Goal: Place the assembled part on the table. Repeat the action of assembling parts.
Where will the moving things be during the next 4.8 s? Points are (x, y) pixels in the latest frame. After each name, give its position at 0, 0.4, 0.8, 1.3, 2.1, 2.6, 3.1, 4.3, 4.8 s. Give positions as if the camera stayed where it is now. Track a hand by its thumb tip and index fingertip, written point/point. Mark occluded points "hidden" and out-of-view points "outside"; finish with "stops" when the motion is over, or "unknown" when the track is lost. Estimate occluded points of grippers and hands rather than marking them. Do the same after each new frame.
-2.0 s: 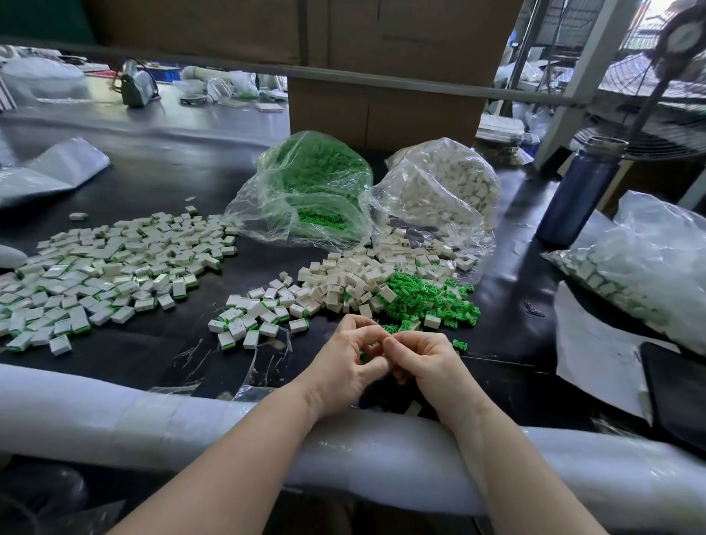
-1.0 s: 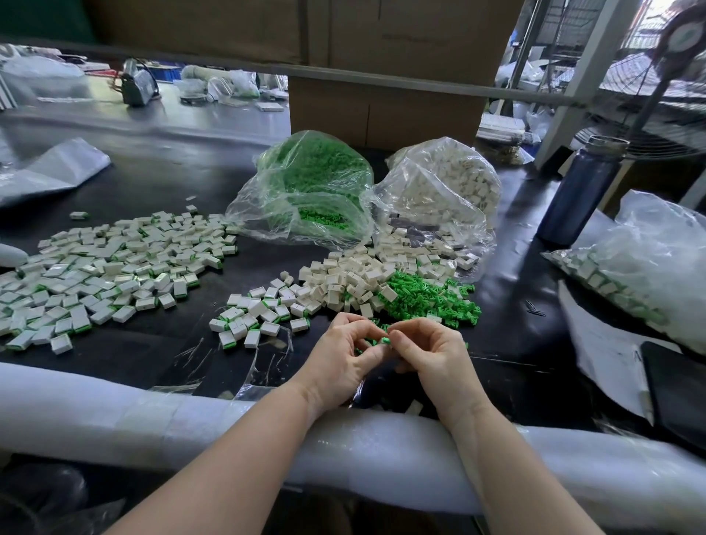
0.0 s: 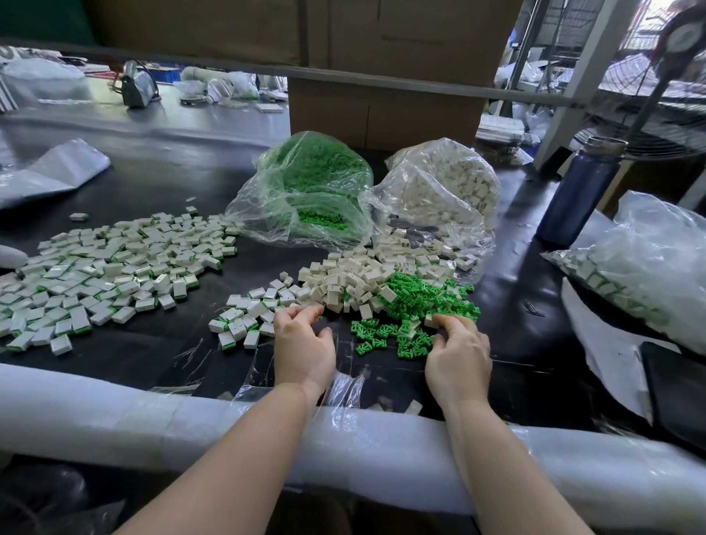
small white block: (431, 321) (429, 321) (383, 319) (364, 332) (371, 335) (377, 342) (380, 351) stops
left hand: (323, 321)/(318, 295) (337, 328)/(321, 305) (347, 324)/(351, 296) (358, 330)/(363, 320) (374, 331)/(377, 327) (379, 338)/(384, 336) (378, 344)/(389, 346) (386, 343)/(389, 338) (382, 340)/(385, 352)
right hand: (441, 333)/(432, 314) (443, 344)/(426, 315) (400, 332)/(381, 322) (382, 340)/(367, 328) (388, 341)/(394, 342) (384, 344)/(387, 345) (387, 351)/(387, 341) (390, 336)/(390, 338) (386, 344)/(388, 350)

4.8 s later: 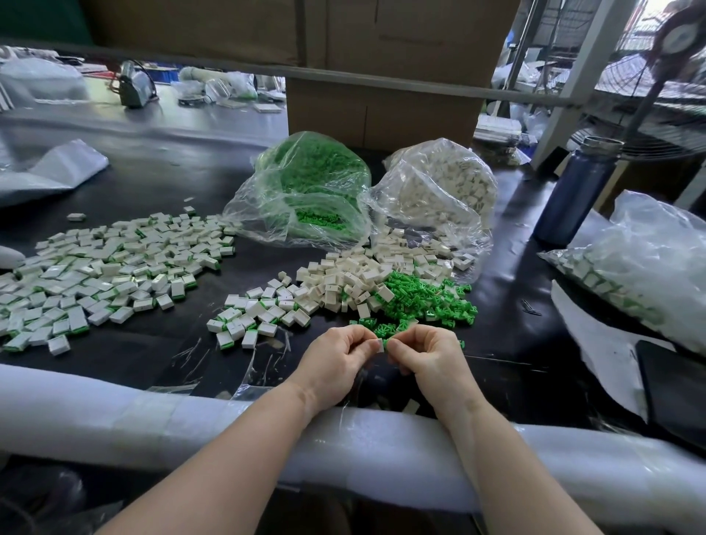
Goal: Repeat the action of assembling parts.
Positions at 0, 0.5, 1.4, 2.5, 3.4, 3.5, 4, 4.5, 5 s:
small white block: (381, 345) (382, 349) (385, 343) (381, 345) (379, 348) (379, 347) (380, 347) (381, 341) (345, 321)
small green plastic insert: (385, 345) (385, 349) hidden hidden hidden hidden hidden (383, 340) (349, 319)
left hand: (380, 339)/(383, 351) (381, 341)/(383, 351) (388, 342)/(393, 338) (395, 354)/(398, 351) (388, 356)/(400, 353) (387, 357)/(400, 354) (389, 355)/(400, 354) (387, 342)/(388, 344) (347, 320)/(352, 304)
right hand: (384, 343)/(386, 349) (382, 346)/(383, 354) (379, 325)/(366, 344) (377, 338)/(366, 351) (377, 341)/(369, 352) (378, 342)/(369, 351) (379, 337)/(372, 354) (382, 338)/(386, 342) (426, 316)/(426, 330)

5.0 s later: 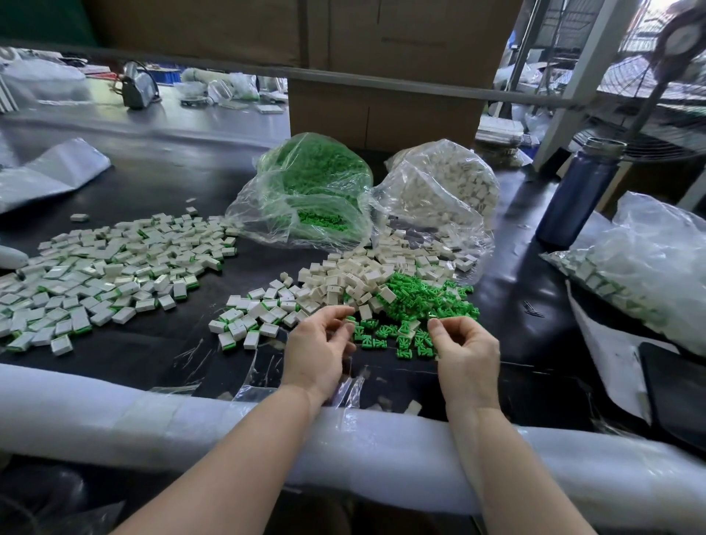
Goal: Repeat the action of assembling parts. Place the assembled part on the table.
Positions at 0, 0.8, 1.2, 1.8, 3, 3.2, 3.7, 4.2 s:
small white block: (346, 322) (306, 310) (296, 325) stops
small white block: hidden hidden hidden (399, 334) (396, 342) (386, 334) (357, 333) hidden
small green plastic insert: hidden hidden hidden hidden hidden (407, 331) (400, 337) (386, 352)
left hand: (348, 321)/(354, 305) (336, 325)/(316, 302) (356, 319)/(355, 307) (374, 329)/(377, 318) (395, 335)/(395, 322) (379, 326)/(382, 319) (348, 332)/(365, 326) (341, 334)/(358, 329)
right hand: (428, 317)/(428, 331) (433, 331)/(428, 330) (413, 328)/(416, 320) (417, 330)/(413, 319) (420, 325)/(415, 325) (414, 326)/(408, 326) (403, 331)/(399, 333) (389, 347)/(383, 349)

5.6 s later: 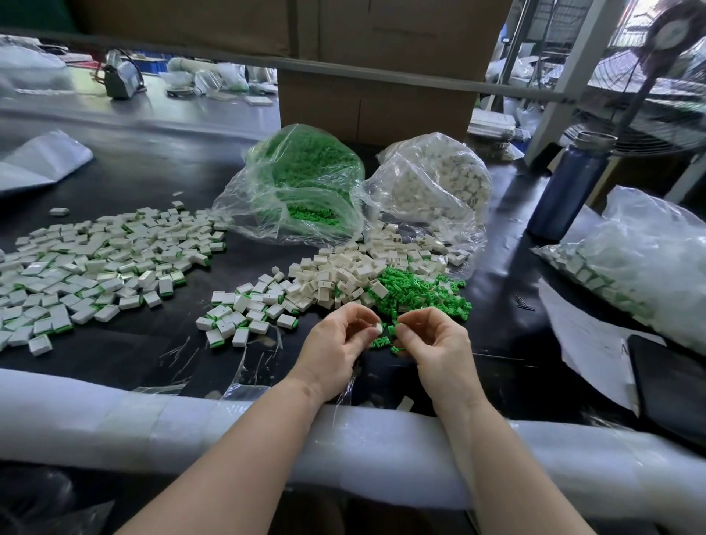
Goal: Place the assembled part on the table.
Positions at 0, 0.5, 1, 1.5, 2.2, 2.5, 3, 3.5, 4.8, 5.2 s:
small white block: (376, 329) (369, 324) (373, 330) (379, 333) (379, 336) (379, 331) (382, 337) (378, 334) (382, 342) (382, 341)
left hand: (379, 327)/(383, 324) (374, 324)/(377, 318) (374, 325)/(375, 322) (377, 327)/(385, 327) (377, 327)/(386, 330) (382, 330)/(385, 325) (383, 333)/(384, 343) (381, 337)/(391, 332) (388, 350)/(397, 344) (388, 349)/(396, 343)
right hand: (393, 327)/(395, 324) (391, 329)/(392, 325) (384, 331)/(386, 331) (385, 332)/(385, 331) (382, 332)/(386, 331) (391, 324)/(387, 328) (384, 333)/(381, 342) (377, 335)/(383, 341) (378, 333)/(374, 347) (377, 334)/(374, 349)

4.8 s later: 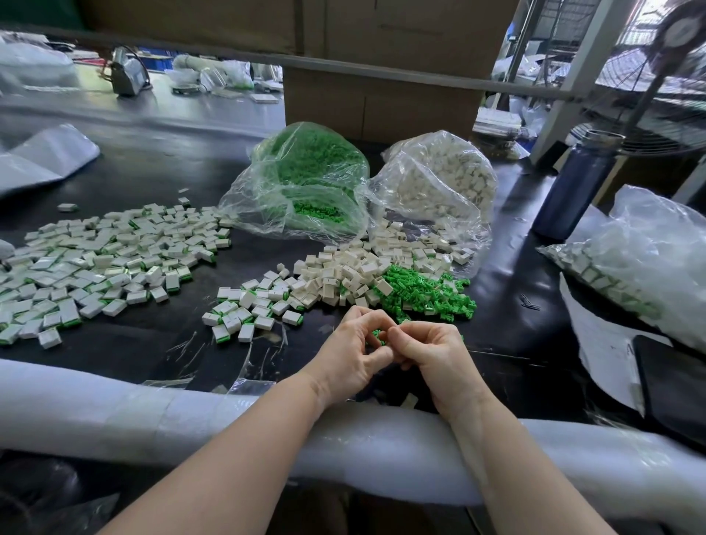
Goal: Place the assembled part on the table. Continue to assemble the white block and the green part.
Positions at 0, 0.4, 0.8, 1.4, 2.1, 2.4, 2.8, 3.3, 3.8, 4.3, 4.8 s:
small white block: (387, 339) (387, 338) (387, 338) (387, 338) (386, 330) (387, 332) (339, 312) (303, 306) (306, 310) stops
small green plastic insert: hidden hidden hidden hidden (387, 328) (388, 331) (343, 309) hidden hidden hidden (313, 321)
small white block: hidden hidden hidden hidden hidden hidden (405, 326) (402, 326) (402, 325) (400, 329) (381, 333)
left hand: (393, 347)/(402, 341) (392, 347)/(401, 340) (393, 346)/(401, 340) (394, 346)/(402, 342) (390, 329)/(390, 329) (391, 332)/(389, 331) (344, 307)/(347, 298) (329, 319)/(315, 299) (352, 320)/(345, 294) (366, 325)/(363, 312) (380, 332)/(388, 315)
right hand: (383, 330)/(379, 344) (382, 331)/(379, 346) (383, 330)/(378, 344) (383, 332)/(380, 346) (389, 324)/(386, 324) (388, 327)/(388, 331) (422, 323)/(419, 320) (414, 331)/(403, 321) (407, 322)/(405, 302) (406, 323)/(403, 313) (386, 334)/(381, 329)

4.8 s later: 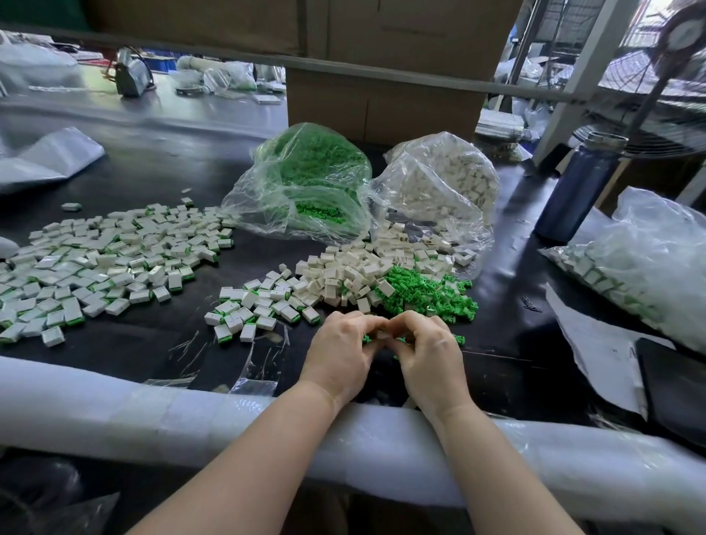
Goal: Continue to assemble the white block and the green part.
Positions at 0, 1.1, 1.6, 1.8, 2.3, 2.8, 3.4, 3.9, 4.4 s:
small green plastic insert: hidden (395, 328) (392, 327) (389, 326) (390, 331) (389, 345) (392, 334) (390, 338) (391, 341)
left hand: (382, 332)/(390, 315) (387, 324)/(391, 316) (377, 319)/(387, 312) (378, 318)/(378, 314) (384, 324)/(391, 323) (383, 339)/(393, 341) (388, 330)/(392, 325) (384, 330)/(389, 331) (386, 336)/(389, 333)
right hand: (388, 335)/(383, 330) (397, 324)/(400, 321) (391, 328)/(392, 324) (389, 329)/(391, 326) (391, 331)/(388, 330) (384, 345)/(393, 340) (393, 324)/(389, 329) (390, 334)/(390, 343) (393, 337)/(391, 346)

